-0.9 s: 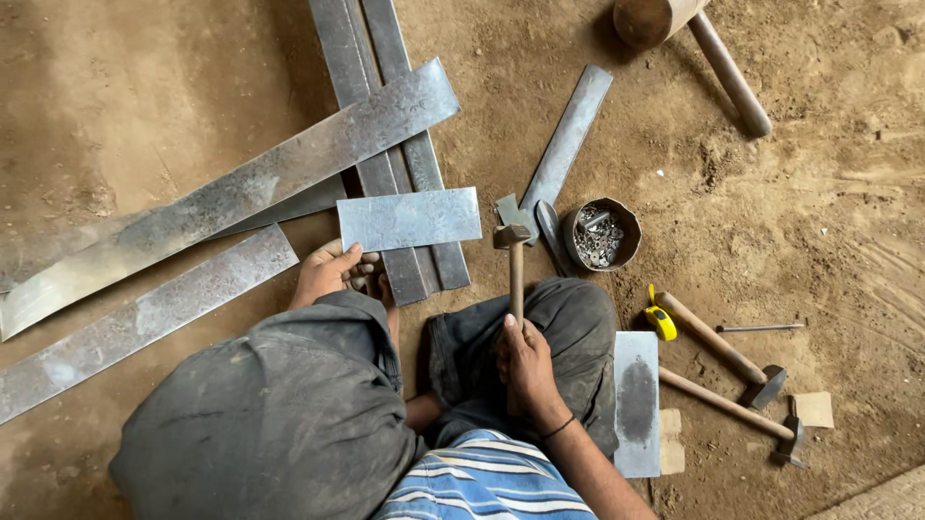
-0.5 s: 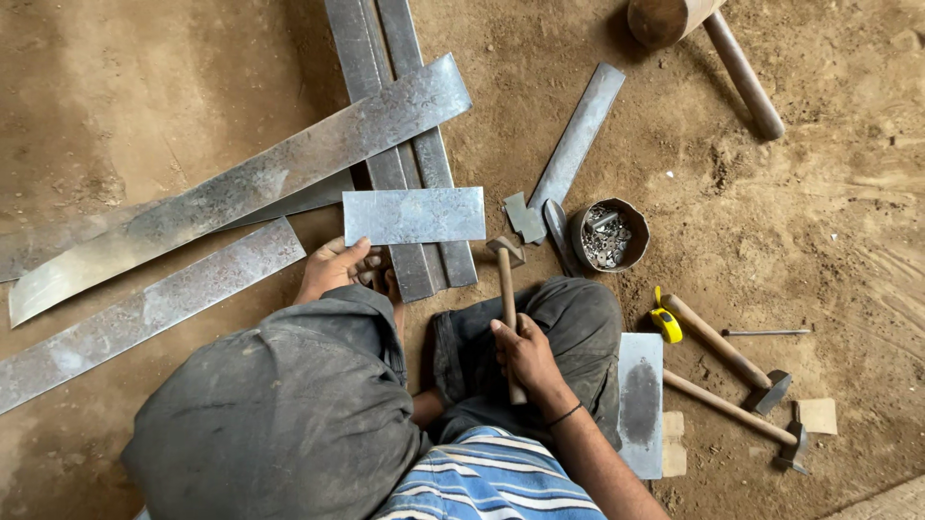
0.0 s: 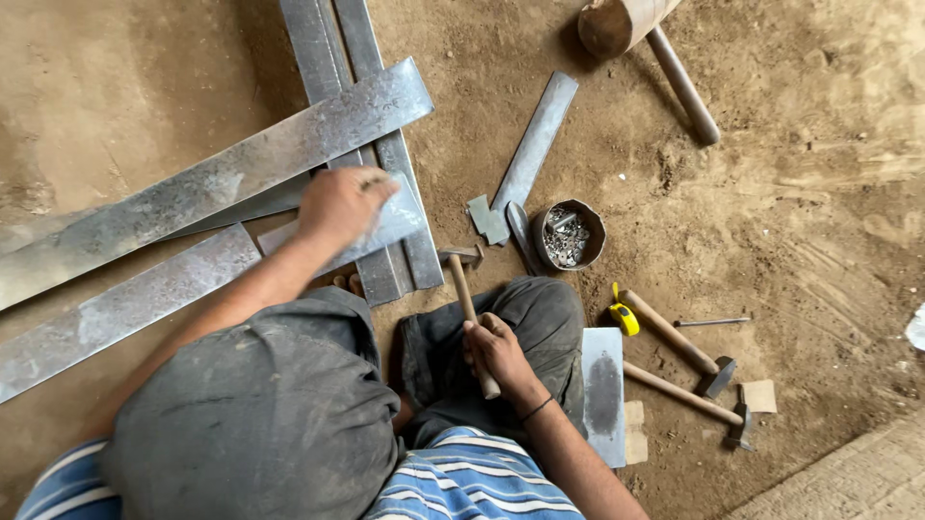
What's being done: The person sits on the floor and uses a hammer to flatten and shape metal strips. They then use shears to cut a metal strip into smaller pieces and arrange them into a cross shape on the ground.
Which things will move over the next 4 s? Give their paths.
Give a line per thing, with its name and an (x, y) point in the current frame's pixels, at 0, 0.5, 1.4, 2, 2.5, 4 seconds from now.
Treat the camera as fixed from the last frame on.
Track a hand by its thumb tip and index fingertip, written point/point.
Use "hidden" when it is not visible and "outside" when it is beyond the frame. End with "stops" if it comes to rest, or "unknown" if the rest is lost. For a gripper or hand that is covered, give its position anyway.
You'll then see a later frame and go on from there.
small wooden-handled hammer: (467, 306) (482, 263) (476, 303) (479, 308) (483, 307) (490, 305)
short rectangular metal plate: (344, 231) (353, 231) (355, 233) (289, 198) (279, 209) hidden
long shiny metal strip: (199, 192) (199, 192) (199, 192) (199, 192) (199, 192) (180, 209)
left hand: (384, 194)/(384, 182) (410, 248)/(402, 203) (393, 259)/(383, 199) (192, 175)/(296, 146) (232, 197)/(294, 178) (256, 161)/(221, 156)
right hand: (467, 323)/(471, 335) (487, 305)/(483, 323) (464, 333)/(471, 343) (468, 330)/(474, 338) (473, 326)/(478, 335) (481, 326)/(487, 333)

